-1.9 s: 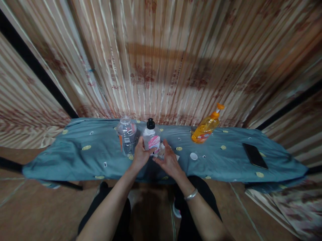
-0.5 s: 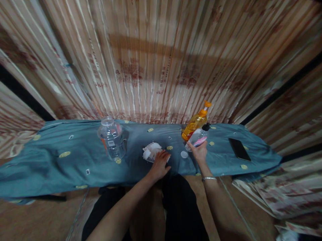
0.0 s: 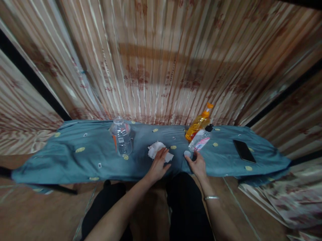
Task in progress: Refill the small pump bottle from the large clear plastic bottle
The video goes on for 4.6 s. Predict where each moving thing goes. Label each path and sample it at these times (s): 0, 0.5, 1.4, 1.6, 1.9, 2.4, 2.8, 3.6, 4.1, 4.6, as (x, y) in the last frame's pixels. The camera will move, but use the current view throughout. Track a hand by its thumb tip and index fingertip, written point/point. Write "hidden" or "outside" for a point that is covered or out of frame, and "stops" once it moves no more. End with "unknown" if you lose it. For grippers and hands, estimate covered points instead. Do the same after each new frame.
large clear plastic bottle with orange label: (121, 137) (121, 137) (134, 136) (133, 139) (132, 141) (132, 142) (132, 141) (133, 141) (138, 140) (143, 139)
white bottle cap: (187, 154) (185, 153) (139, 123) (139, 128) (137, 131) (141, 132) (140, 132) (139, 131) (136, 122) (142, 120)
crumpled white tissue: (157, 150) (157, 150) (157, 150) (157, 150) (157, 150) (157, 150) (157, 150) (157, 150) (158, 150) (145, 123)
left hand: (169, 165)/(170, 150) (148, 159)/(136, 143) (134, 146)/(125, 134) (133, 147)/(126, 135) (133, 147)/(128, 135) (133, 148)/(129, 135) (133, 147)/(128, 134) (135, 147)/(129, 135) (142, 146)/(133, 137) (148, 146)/(139, 137)
right hand: (186, 153)/(192, 151) (183, 154)/(184, 153) (140, 129)/(134, 118) (141, 135)/(135, 127) (141, 137)/(134, 131) (141, 137)/(141, 134) (140, 137)/(141, 131) (139, 133)/(143, 131) (154, 160)/(153, 151) (146, 128)/(144, 127)

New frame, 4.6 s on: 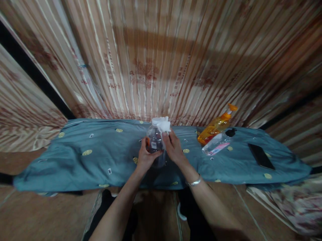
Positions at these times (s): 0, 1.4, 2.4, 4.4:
large clear plastic bottle with orange label: (156, 142) (161, 145) (165, 149) (157, 149)
white bottle cap: (156, 121) (160, 117) (169, 124) (147, 118)
crumpled white tissue: (163, 126) (170, 142) (176, 139) hidden
left hand: (163, 150)/(152, 139) (157, 144)/(152, 140) (166, 150)/(159, 142) (158, 148)/(153, 144)
right hand: (164, 131)/(160, 129) (169, 134)/(161, 136) (177, 132)/(170, 134) unknown

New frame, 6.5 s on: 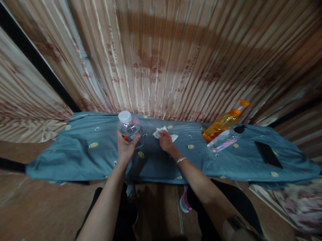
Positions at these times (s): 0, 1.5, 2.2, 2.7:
large clear plastic bottle with orange label: (129, 131) (137, 131) stops
white bottle cap: (125, 116) (134, 117) (135, 115) (137, 115)
crumpled white tissue: (163, 134) (196, 157) (155, 173) (186, 168)
left hand: (140, 135)/(126, 128) (145, 137)/(133, 129) stops
right hand: (160, 137)/(156, 133) (205, 170)/(193, 159) (165, 190)/(152, 179) (194, 180)/(185, 170)

